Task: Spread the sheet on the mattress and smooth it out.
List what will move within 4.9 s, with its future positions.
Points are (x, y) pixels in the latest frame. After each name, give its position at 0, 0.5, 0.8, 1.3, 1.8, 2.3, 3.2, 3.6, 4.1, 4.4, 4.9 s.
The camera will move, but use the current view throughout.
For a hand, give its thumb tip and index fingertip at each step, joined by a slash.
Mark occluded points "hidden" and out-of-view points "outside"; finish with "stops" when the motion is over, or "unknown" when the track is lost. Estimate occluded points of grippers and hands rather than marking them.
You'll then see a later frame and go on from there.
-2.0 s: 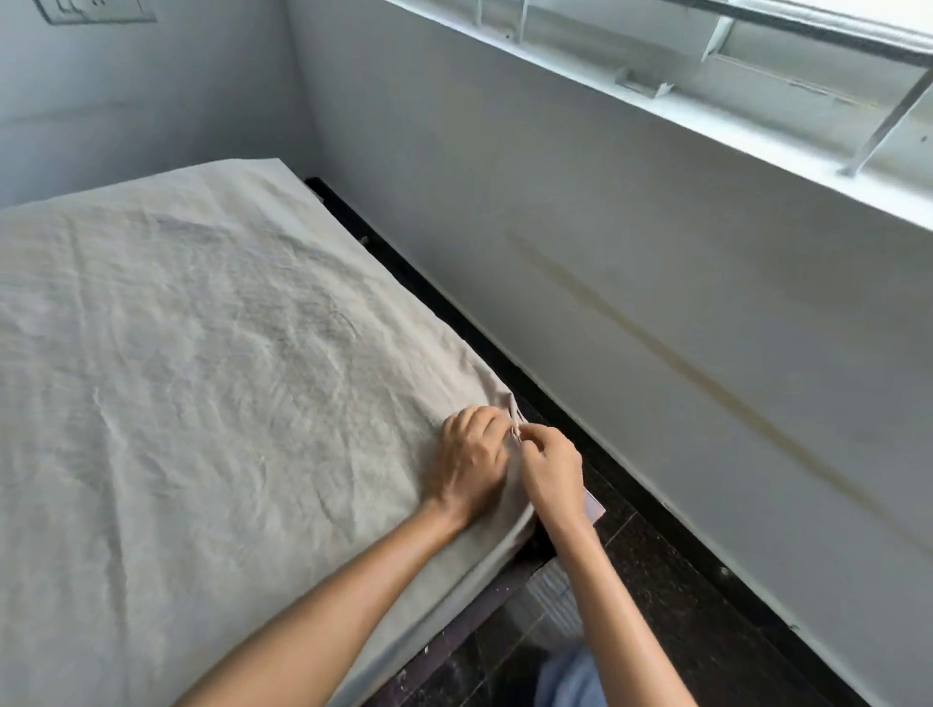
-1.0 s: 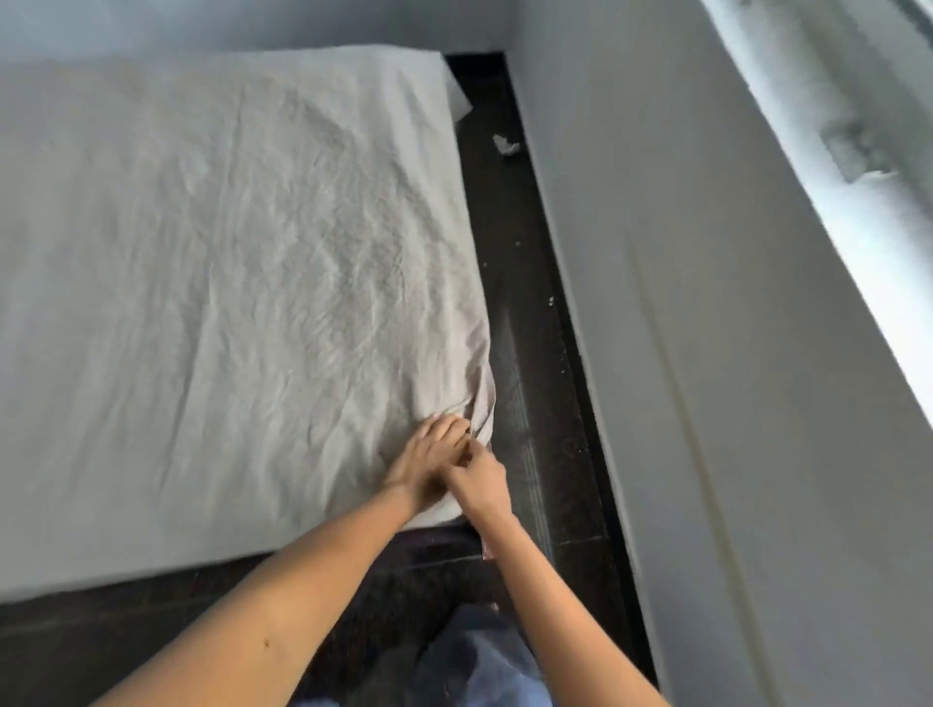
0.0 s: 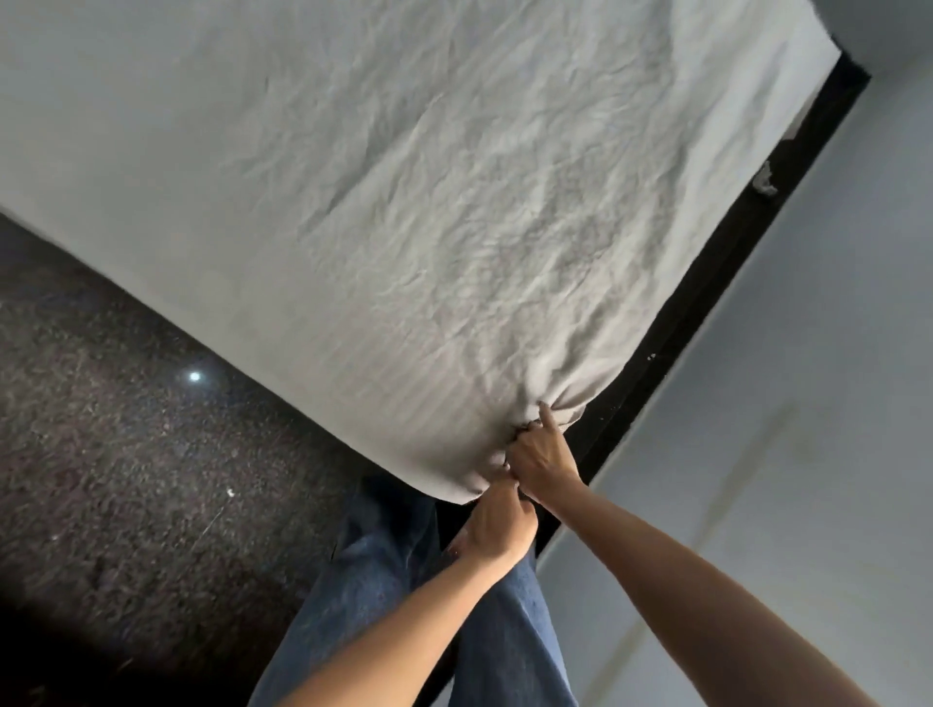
light grey bed sheet: (423, 182) (442, 202) (462, 192) (464, 196) (462, 215) (476, 184) (498, 165) (491, 176) (486, 177) (503, 162) (518, 157)
left hand: (515, 498)/(520, 467) (512, 480)/(509, 449) (529, 492)/(520, 450) (552, 465)/(536, 434) (535, 455)/(535, 421) (560, 448)/(544, 411) (570, 408)/(558, 406) (602, 384)/(578, 358) (590, 365)/(587, 368) (603, 365)/(582, 360) (668, 297)/(643, 279)
right hand: (509, 458)/(515, 453) (585, 422)/(552, 417) (556, 444)/(540, 422) (579, 418)/(541, 412) (575, 449)/(554, 431) (579, 419)/(552, 421) (606, 383)/(587, 368) (605, 372)/(597, 372) (675, 315)/(629, 306) (654, 321)/(634, 317) (698, 279)/(651, 288)

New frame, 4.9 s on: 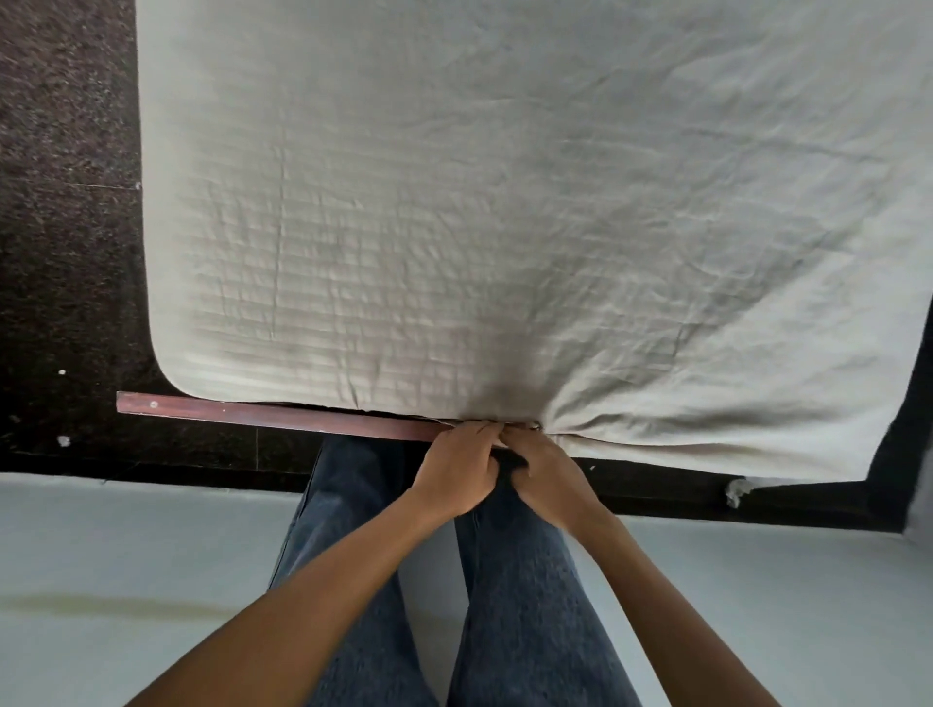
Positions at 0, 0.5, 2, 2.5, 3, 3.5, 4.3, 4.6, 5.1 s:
light grey bed sheet: (532, 219) (556, 228) (549, 245) (571, 231) (608, 234) (626, 239) (635, 252) (691, 247) (745, 250)
left hand: (488, 453)/(502, 420) (504, 446)/(500, 434) (544, 448)/(534, 421) (643, 470)/(638, 439) (654, 462)/(633, 439) (745, 473)/(739, 439) (819, 462)/(806, 450) (835, 459)/(816, 446) (910, 439)/(894, 431)
right hand: (522, 470)/(493, 432) (577, 465)/(555, 442) (636, 473)/(626, 446) (659, 474)/(635, 450) (738, 480)/(710, 448) (750, 492)/(728, 467) (801, 451)/(781, 446) (872, 456)/(867, 460) (900, 422)/(864, 418)

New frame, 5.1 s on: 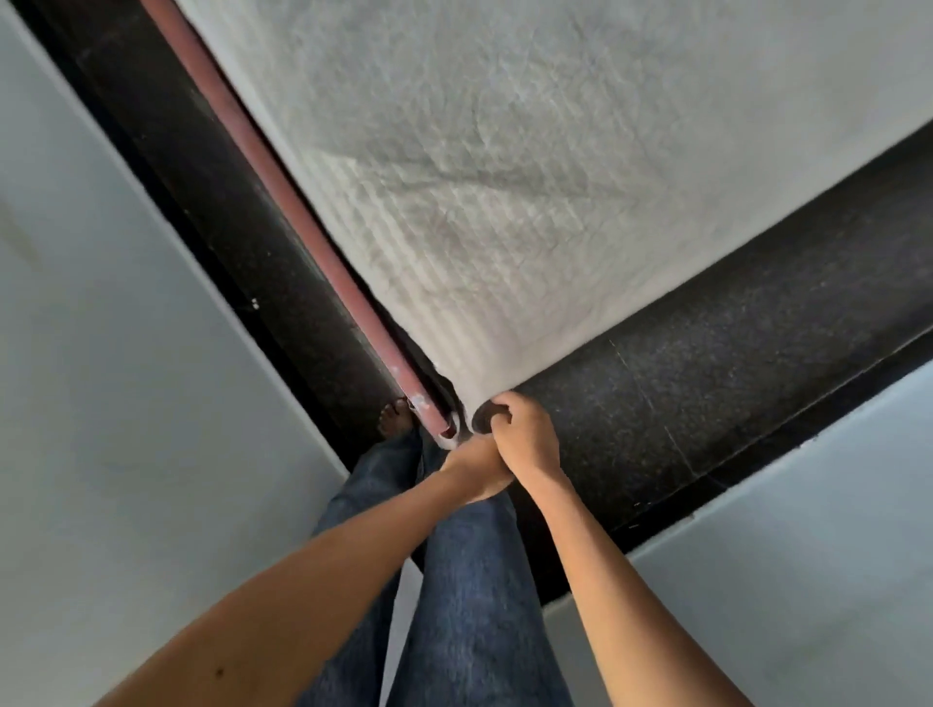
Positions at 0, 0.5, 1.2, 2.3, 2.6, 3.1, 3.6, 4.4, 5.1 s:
light grey bed sheet: (532, 146) (573, 115) (628, 70) outside outside outside outside outside outside
left hand: (500, 450)/(504, 449) (480, 408)/(455, 396) (509, 394)/(513, 378) (725, 256)/(755, 274) (828, 105)/(813, 56) outside outside outside outside
right hand: (502, 414)/(488, 398) (570, 361)/(554, 356) (627, 309)/(616, 329) (774, 212)/(772, 234) (826, 97)/(832, 41) outside outside outside outside

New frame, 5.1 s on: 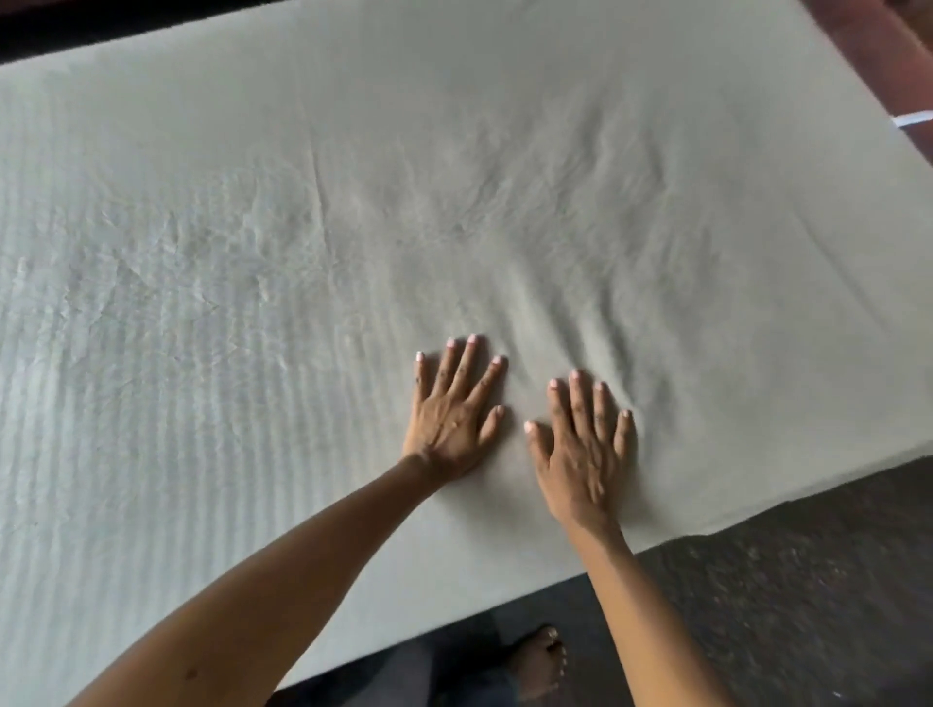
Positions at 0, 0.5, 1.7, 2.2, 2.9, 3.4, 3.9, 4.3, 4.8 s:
light grey bed sheet: (430, 299) (573, 248) (655, 182) (694, 217) (803, 233) (898, 256) (860, 274) (857, 276) (856, 295)
left hand: (503, 407)/(495, 361) (721, 391)/(725, 358) (809, 218)/(796, 192) (916, 253)/(919, 210) outside outside (900, 444)/outside (904, 453)/outside (900, 468)/outside
right hand: (534, 424)/(557, 390) (762, 438)/(781, 401) (825, 253)/(835, 233) (922, 274)/outside outside outside (906, 410)/(896, 405) (911, 444)/(898, 437) (923, 444)/(907, 428)

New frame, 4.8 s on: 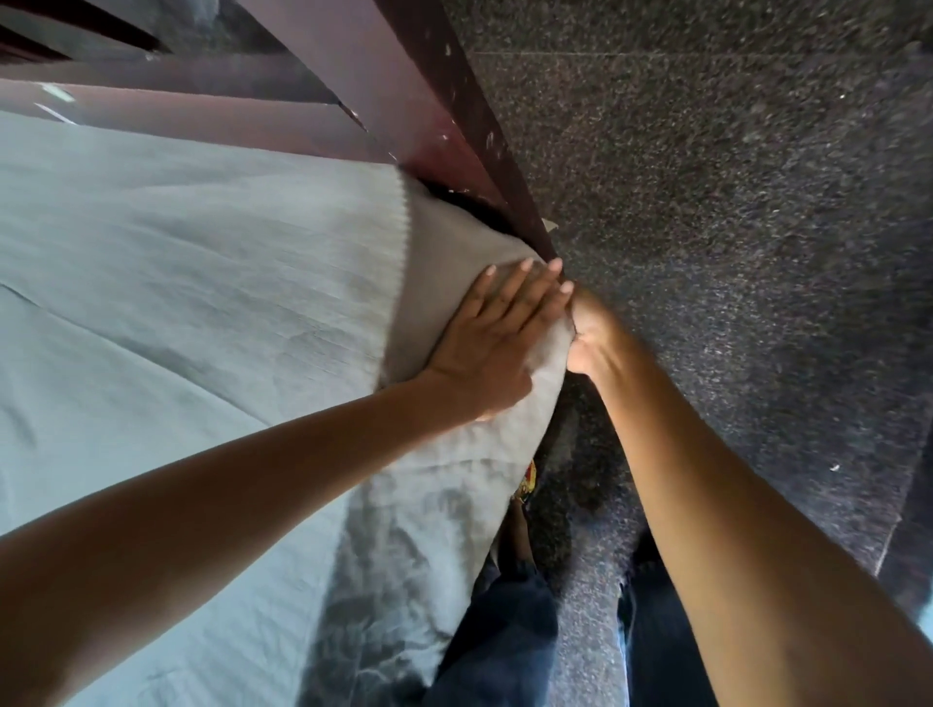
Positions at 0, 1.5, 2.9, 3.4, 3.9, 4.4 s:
light grey bed sheet: (219, 350) (214, 359) (252, 392) (252, 447) (263, 494) (250, 529)
left hand: (522, 366)/(560, 279) (519, 352)/(530, 288) (551, 359)/(527, 290) (555, 332)/(520, 278) (472, 475)/(460, 446) (460, 450)/(460, 415)
right hand: (553, 269)/(519, 278) (623, 272)/(632, 288) (539, 265)/(543, 281) (509, 286)/(490, 259) (481, 272)/(464, 246) (512, 311)/(500, 322)

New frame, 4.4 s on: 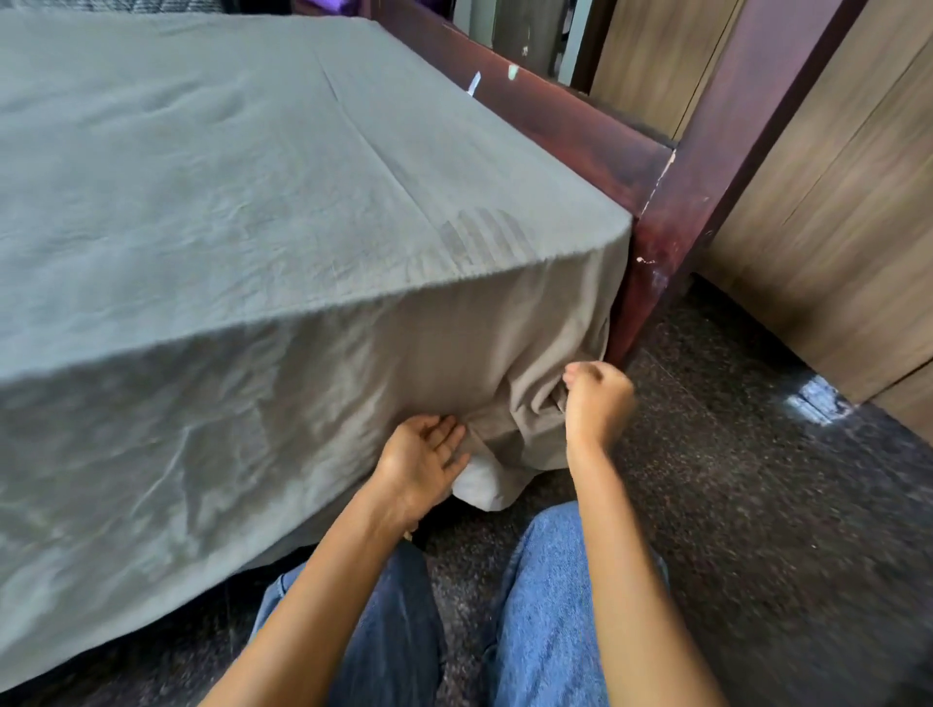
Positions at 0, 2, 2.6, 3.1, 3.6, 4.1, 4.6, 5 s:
light grey bed sheet: (262, 277) (311, 271) (312, 274) (310, 274) (297, 269) (247, 279) (193, 278) (165, 276)
left hand: (437, 420)/(454, 409) (532, 402)/(527, 369) (527, 404)/(529, 370) (526, 402)/(524, 364) (528, 400)/(525, 370) (422, 473)/(441, 459) (401, 465)/(390, 422) (409, 445)/(378, 429)

